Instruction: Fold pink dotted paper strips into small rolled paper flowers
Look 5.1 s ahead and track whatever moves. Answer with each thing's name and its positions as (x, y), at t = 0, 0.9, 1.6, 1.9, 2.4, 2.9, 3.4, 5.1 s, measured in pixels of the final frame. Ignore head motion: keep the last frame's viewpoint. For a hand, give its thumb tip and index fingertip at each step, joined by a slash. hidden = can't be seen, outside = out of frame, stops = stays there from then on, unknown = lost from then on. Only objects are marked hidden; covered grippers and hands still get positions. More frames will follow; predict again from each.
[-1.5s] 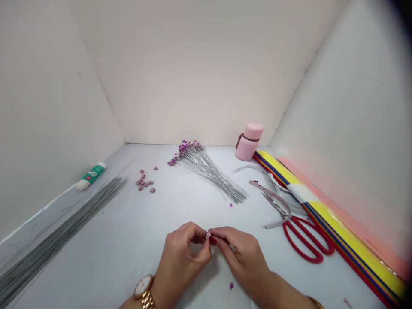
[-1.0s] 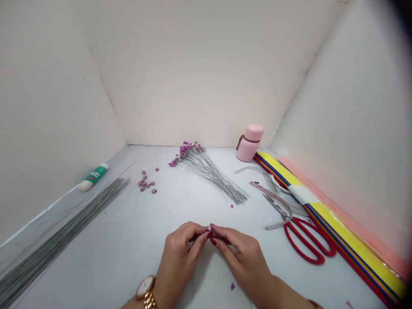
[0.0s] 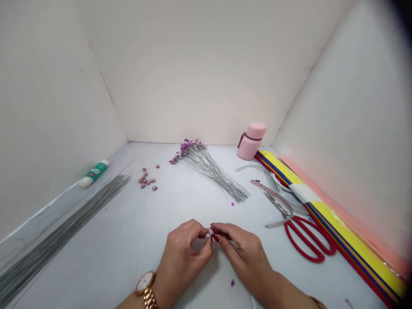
left hand: (207, 238)/(210, 243) (207, 238)/(212, 243) (208, 233)/(213, 230) (208, 236)/(213, 238) (209, 236)/(217, 236) (208, 235)/(214, 236) (207, 239)/(211, 245) (203, 235)/(214, 234)
right hand: (221, 236)/(211, 230) (220, 236)/(207, 227) (222, 231)/(212, 227) (220, 232)/(210, 230) (221, 233)/(209, 228) (220, 233)/(211, 230) (219, 238)/(210, 239) (214, 234)/(210, 231)

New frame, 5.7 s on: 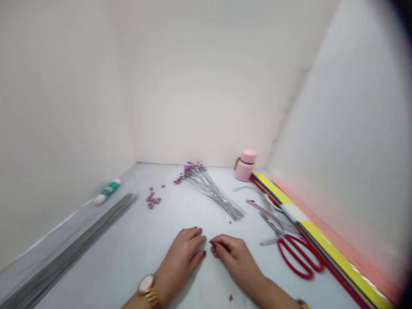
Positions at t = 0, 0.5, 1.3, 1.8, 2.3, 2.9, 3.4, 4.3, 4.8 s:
bunch of pink dotted paper strips: (273, 218) (271, 214) (222, 278) (217, 272) (245, 257) (284, 208) (272, 218) stops
single pink dotted paper strip: hidden hidden hidden hidden (205, 224) (178, 243) (193, 249) (207, 235) (211, 241)
left hand: (206, 253)/(214, 243) (202, 250)/(210, 239) (212, 241)/(212, 251) (209, 242)/(205, 256) (204, 235)/(208, 239) (187, 225)/(186, 228) (202, 242)/(203, 252) (201, 243)/(204, 248) (205, 247)/(211, 249)
right hand: (218, 244)/(212, 250) (260, 212)/(256, 207) (209, 251)/(213, 266) (210, 254)/(210, 262) (231, 224)/(233, 228) (276, 207)/(279, 211) (228, 236)/(223, 220) (221, 238)/(213, 241) (214, 243)/(212, 241)

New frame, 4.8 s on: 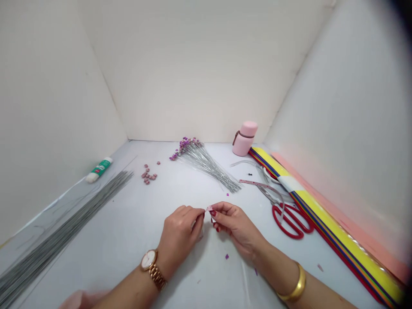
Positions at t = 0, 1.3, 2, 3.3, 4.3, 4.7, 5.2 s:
single pink dotted paper strip: (207, 211) (205, 218) (203, 213) (206, 218) (208, 222) (211, 221) (203, 216)
left hand: (201, 217)/(208, 218) (202, 210)/(206, 215) (192, 212)/(195, 217) (201, 217)/(207, 218) (208, 216)/(212, 215) (209, 221)/(215, 215) (202, 209)/(204, 211)
right hand: (211, 213)/(209, 212) (212, 212)/(209, 222) (211, 217)/(208, 205) (215, 213)/(208, 206) (210, 213)/(210, 212) (213, 212)/(213, 211) (214, 224)/(201, 224)

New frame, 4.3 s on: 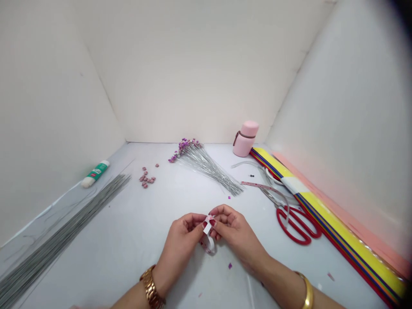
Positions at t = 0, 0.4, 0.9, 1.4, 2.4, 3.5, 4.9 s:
single pink dotted paper strip: (209, 229) (212, 228) (203, 223) (209, 221) (203, 221) (217, 220) (217, 215)
left hand: (209, 222)/(212, 221) (210, 228)/(217, 221) (202, 215)/(205, 217) (198, 211)/(200, 215) (202, 216)/(203, 218) (211, 236)/(214, 248) (209, 231)/(214, 241)
right hand: (210, 219)/(211, 218) (214, 218)/(214, 217) (215, 231)/(201, 231) (220, 214)/(221, 222) (206, 223)/(208, 232) (218, 208)/(215, 218) (215, 214)/(217, 227)

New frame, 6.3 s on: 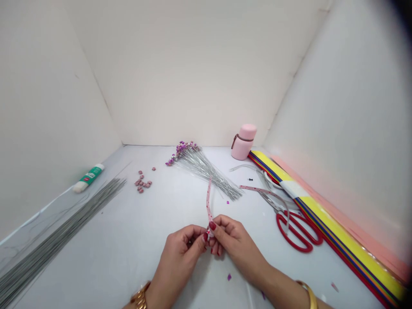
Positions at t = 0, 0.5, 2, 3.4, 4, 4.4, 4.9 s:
left hand: (209, 234)/(215, 247) (207, 235)/(212, 243) (203, 230)/(205, 240) (206, 233)/(211, 244) (208, 232)/(209, 239) (210, 233)/(209, 242) (205, 229)/(204, 236)
right hand: (211, 222)/(211, 234) (212, 222)/(213, 237) (210, 225)/(212, 238) (211, 224)/(212, 234) (216, 225)/(210, 219) (211, 230)/(209, 239) (210, 229)/(206, 237)

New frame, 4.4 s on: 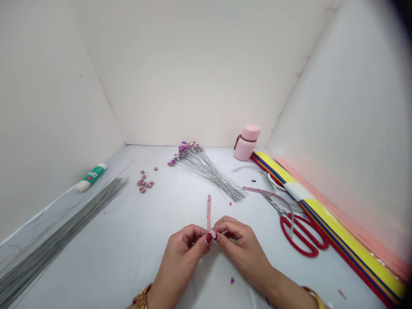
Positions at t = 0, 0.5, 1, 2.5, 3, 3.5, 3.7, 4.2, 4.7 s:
single pink dotted paper strip: (210, 226) (213, 224) (206, 235) (211, 253) (212, 254) (214, 253) (214, 255) (218, 258) (221, 254)
left hand: (213, 234)/(212, 244) (208, 230)/(207, 238) (205, 228)/(208, 238) (206, 229)/(210, 232) (205, 232)/(208, 232) (207, 232)/(208, 233) (205, 229)/(206, 230) (207, 233)/(211, 232) (205, 239)/(217, 236)
right hand: (214, 231)/(212, 241) (213, 230)/(209, 239) (209, 240)/(208, 249) (206, 241)/(210, 255) (207, 242)/(210, 254) (207, 242)/(209, 255) (206, 244)/(209, 255) (209, 237)/(210, 245) (212, 232)/(210, 239)

